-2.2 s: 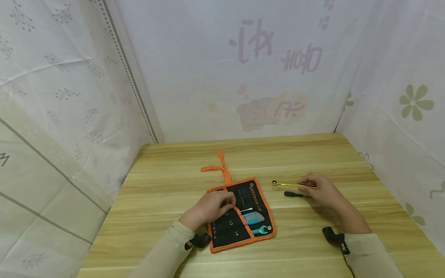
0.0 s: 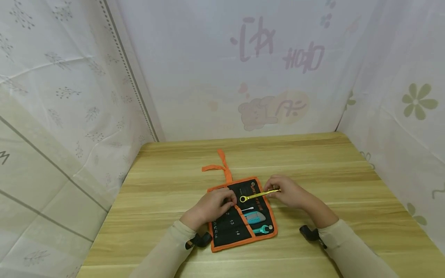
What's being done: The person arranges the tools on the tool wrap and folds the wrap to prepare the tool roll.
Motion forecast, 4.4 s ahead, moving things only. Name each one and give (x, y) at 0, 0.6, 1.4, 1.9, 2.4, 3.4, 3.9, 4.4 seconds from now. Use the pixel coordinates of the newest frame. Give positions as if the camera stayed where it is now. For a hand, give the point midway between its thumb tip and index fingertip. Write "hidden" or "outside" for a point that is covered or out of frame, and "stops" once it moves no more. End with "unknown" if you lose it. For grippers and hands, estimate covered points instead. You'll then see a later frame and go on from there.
yellow combination wrench: (259, 195) (254, 197) (252, 199) (250, 200) (246, 201) (246, 206) (250, 207) (251, 208)
left hand: (230, 206) (230, 206) (230, 206) (228, 207) (229, 207) (229, 209) (224, 210) (221, 211)
right hand: (260, 196) (254, 198) (252, 200) (252, 200) (249, 199) (248, 208) (255, 210) (259, 211)

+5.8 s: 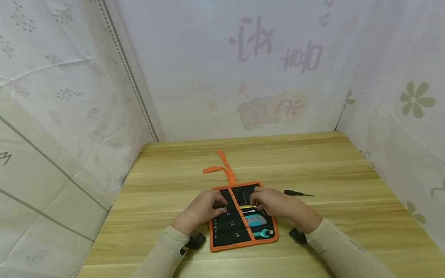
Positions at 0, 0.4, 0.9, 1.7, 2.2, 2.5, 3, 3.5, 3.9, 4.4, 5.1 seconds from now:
left hand: (222, 210) (222, 210) (221, 211) (222, 208) (223, 206) (225, 204) (229, 203) (229, 205) (230, 201) (227, 203) (226, 202)
right hand: (249, 208) (246, 208) (246, 210) (258, 209) (267, 203) (277, 195) (292, 191) (296, 194) stops

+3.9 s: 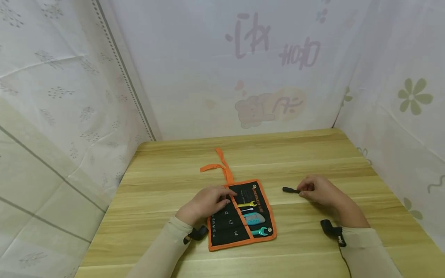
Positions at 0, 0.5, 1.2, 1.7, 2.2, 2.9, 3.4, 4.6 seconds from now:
small black screwdriver: (295, 191) (295, 191) (294, 188) (288, 186) (277, 187) (260, 189) (250, 190) (241, 195)
right hand: (295, 194) (296, 194) (295, 192) (289, 189) (278, 190) (260, 190) (250, 191) (240, 196)

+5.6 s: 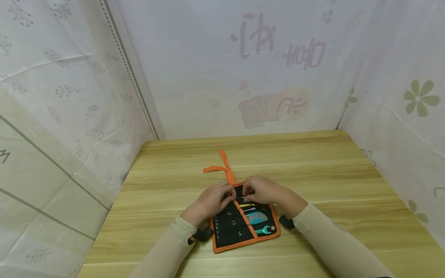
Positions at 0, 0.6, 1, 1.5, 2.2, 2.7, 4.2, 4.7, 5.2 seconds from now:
small black screwdriver: (241, 198) (244, 199) (244, 199) (243, 199) (239, 200) (239, 200) (244, 183) stops
left hand: (229, 200) (229, 202) (227, 203) (227, 203) (228, 203) (228, 204) (220, 219) (218, 224) unknown
right hand: (238, 201) (247, 202) (249, 202) (247, 201) (237, 203) (237, 203) (261, 218) stops

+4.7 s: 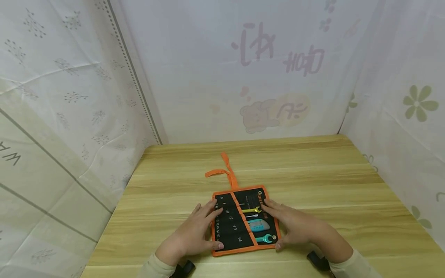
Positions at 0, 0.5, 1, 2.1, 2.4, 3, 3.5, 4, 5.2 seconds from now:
black tool wrap with orange trim: (245, 220) (245, 213) (244, 204) (244, 200) stops

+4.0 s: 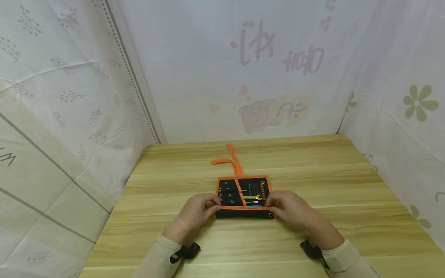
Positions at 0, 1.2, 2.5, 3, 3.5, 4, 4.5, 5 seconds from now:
black tool wrap with orange trim: (245, 198) (244, 198) (245, 199) (244, 207) (245, 207) (245, 206) (246, 208) (246, 210)

